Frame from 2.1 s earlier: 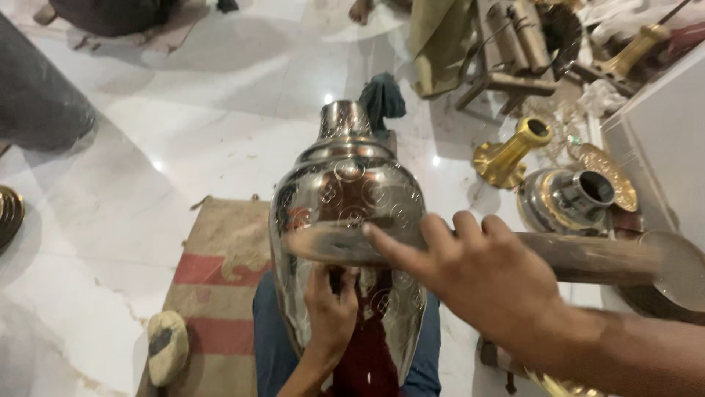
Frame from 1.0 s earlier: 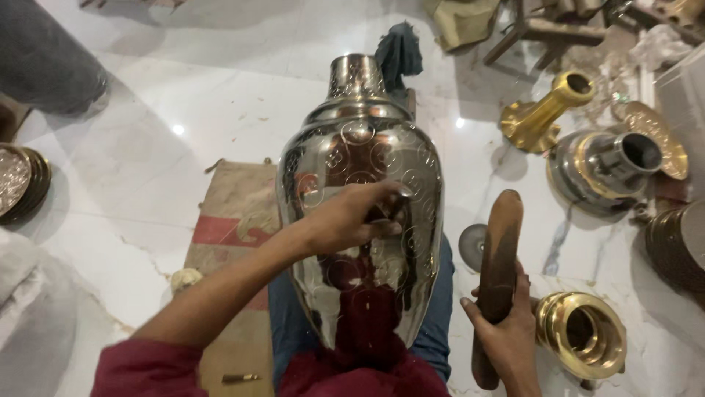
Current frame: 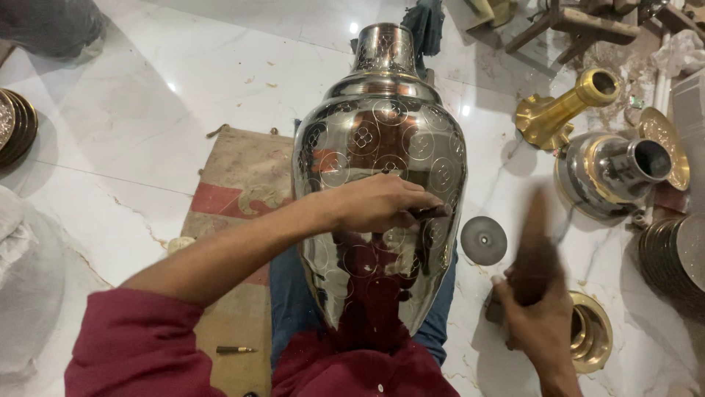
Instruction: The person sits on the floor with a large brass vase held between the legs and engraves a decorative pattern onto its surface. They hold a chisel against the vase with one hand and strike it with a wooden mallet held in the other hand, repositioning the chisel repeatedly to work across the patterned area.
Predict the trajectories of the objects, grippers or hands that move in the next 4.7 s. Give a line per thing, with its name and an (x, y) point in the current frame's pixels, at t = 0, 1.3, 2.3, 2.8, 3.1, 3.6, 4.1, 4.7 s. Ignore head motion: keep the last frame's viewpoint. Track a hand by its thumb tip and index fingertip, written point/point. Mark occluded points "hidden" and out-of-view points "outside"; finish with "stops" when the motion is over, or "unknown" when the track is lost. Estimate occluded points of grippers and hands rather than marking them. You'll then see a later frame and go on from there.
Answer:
long wooden mallet: (531, 265) (516, 188) (468, 179) (521, 242) (514, 253) (532, 245) (541, 236) (534, 220)
small metal chisel: (430, 212) (358, 214) (373, 198) (422, 205) (421, 206) (420, 207) (418, 212) (353, 230)
left hand: (415, 229)/(447, 205) (376, 210)/(358, 201) (389, 207)/(384, 192) (413, 224)/(432, 199) (409, 222)/(432, 200) (407, 227)/(435, 198) (404, 229)/(431, 204) (373, 220)/(363, 212)
right hand: (502, 277)/(546, 244) (511, 197)/(446, 160) (508, 214)/(465, 157) (498, 261)/(534, 223) (497, 280)/(523, 226) (499, 266)/(532, 233) (502, 270)/(524, 230) (472, 221)/(400, 184)

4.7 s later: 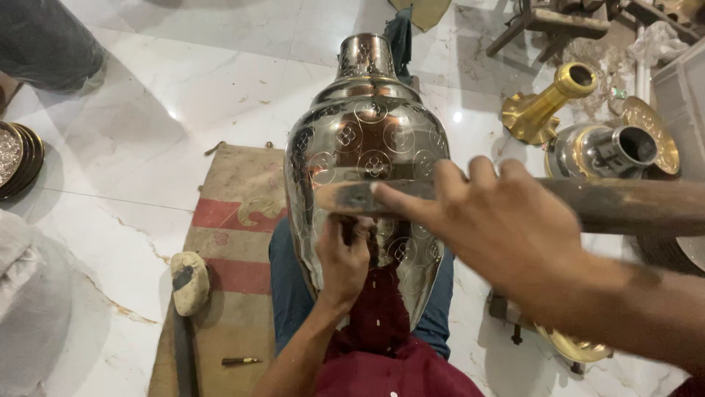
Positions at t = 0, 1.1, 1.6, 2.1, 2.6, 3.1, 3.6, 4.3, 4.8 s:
long wooden mallet: (518, 203) (516, 183) (507, 223) (507, 204) (501, 202) (484, 260) (482, 276) (491, 243) (483, 171)
small metal chisel: (348, 230) (358, 222) (379, 203) (381, 203) (394, 200) (424, 224) (414, 205) (414, 206) (366, 205)
left hand: (367, 219)/(357, 212) (373, 211)/(368, 202) (389, 216)/(388, 190) (394, 215)/(391, 188) (399, 219)/(406, 194) (408, 238)/(433, 217) (406, 222)/(428, 194) (399, 221)/(427, 195) (383, 211)/(379, 189)
right hand: (460, 210)/(387, 180) (456, 190)/(384, 152) (484, 244)/(516, 177) (482, 234)/(518, 180) (498, 227)/(495, 163) (480, 280)/(520, 247) (461, 296)/(501, 257) (488, 258)/(519, 221) (504, 204)/(459, 169)

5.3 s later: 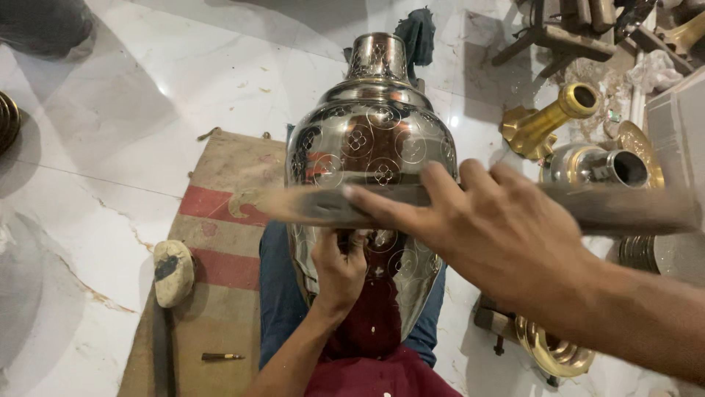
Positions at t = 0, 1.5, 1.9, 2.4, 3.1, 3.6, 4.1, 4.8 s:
long wooden mallet: (479, 206) (470, 192) (472, 189) (504, 262) (498, 305) (478, 295) (454, 273) (455, 265)
small metal chisel: (344, 239) (346, 227) (370, 209) (410, 223) (424, 247) (246, 95) (243, 131) (241, 168)
left hand: (362, 226)/(348, 210) (367, 218)/(359, 211) (386, 219)/(383, 197) (400, 236)/(423, 211) (405, 256)/(436, 246) (265, 94)/(251, 70) (301, 170)/(301, 156) (260, 151)/(250, 151)
right hand: (444, 214)/(368, 184) (461, 203)/(398, 166) (508, 227)/(461, 180) (476, 281)/(514, 248) (461, 314)/(487, 292) (449, 309)/(483, 284) (441, 268)/(449, 249) (439, 256)/(455, 240)

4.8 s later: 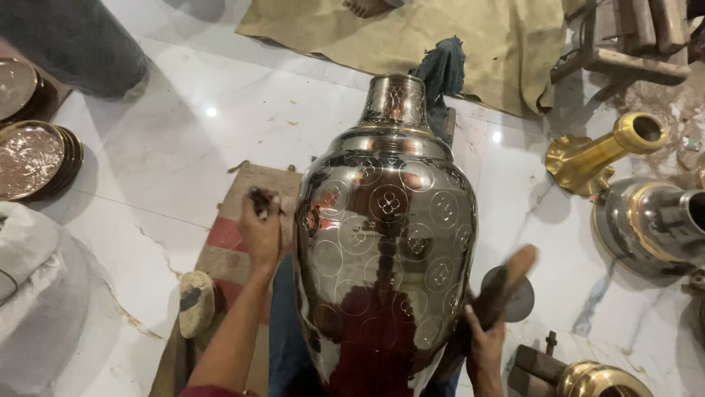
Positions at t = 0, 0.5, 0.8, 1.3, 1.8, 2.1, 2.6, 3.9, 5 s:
long wooden mallet: (485, 314) (527, 347) (514, 326) (557, 286) (476, 257) (531, 259) (490, 328) (506, 231) (474, 224)
small metal chisel: (261, 205) (432, 243) (442, 250) (408, 235) (355, 260) (394, 237) (441, 245) (367, 240) (352, 248)
left hand: (280, 189)/(271, 188) (424, 265)/(448, 225) (426, 270)/(457, 242) (415, 253)/(425, 225) (378, 249)/(363, 234) (407, 250)/(415, 226) (425, 265)/(458, 240) (391, 244)/(383, 234) (376, 239)/(366, 235)
right hand: (467, 303)/(486, 285) (483, 356)/(528, 326) (514, 360)/(538, 308) (553, 319)/(548, 239) (497, 276)/(415, 218) (556, 300)/(529, 222) (474, 362)/(512, 311) (528, 250)/(463, 194) (457, 226)/(388, 180)

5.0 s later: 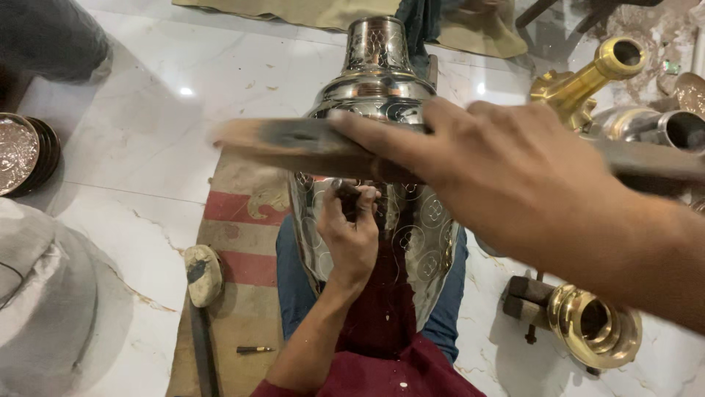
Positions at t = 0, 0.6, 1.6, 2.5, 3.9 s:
long wooden mallet: (463, 154) (528, 160) (534, 250) (534, 219) (463, 163)
small metal chisel: (348, 201) (380, 177) (414, 168) (415, 191) (354, 204)
left hand: (371, 189)/(360, 186) (397, 185)/(391, 164) (418, 196)/(433, 164) (410, 207)/(423, 183) (378, 199)/(367, 190)
right hand: (447, 159)/(377, 122) (554, 180)/(494, 141) (502, 265)/(561, 217) (532, 241)/(533, 188) (491, 183)/(425, 129)

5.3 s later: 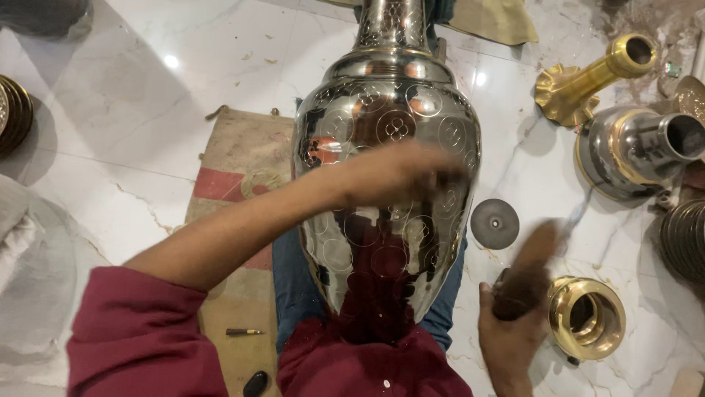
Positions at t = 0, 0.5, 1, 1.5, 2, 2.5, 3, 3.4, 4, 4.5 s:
long wooden mallet: (524, 276) (550, 262) (569, 225) (486, 155) (474, 190) (550, 149) (481, 139) (579, 99) (517, 225) (522, 282)
small metal chisel: (449, 176) (449, 191) (428, 176) (366, 183) (358, 224) (360, 193) (369, 180) (380, 177) (440, 188) (451, 221)
left hand: (440, 197)/(475, 176) (427, 207)/(462, 186) (418, 197)/(442, 172) (392, 187)/(383, 174) (374, 203)/(360, 186) (383, 184)/(365, 171) (392, 179)/(382, 169) (401, 183)/(393, 161) (425, 208)/(451, 182) (434, 224)/(456, 222)
right hand: (485, 286)/(538, 270) (514, 273)/(557, 236) (518, 242)/(542, 232) (525, 197)/(473, 129) (478, 201)/(374, 181) (539, 164)/(453, 120) (531, 178)/(467, 106) (529, 162)/(551, 125) (518, 255)/(529, 211) (493, 268)/(533, 252)

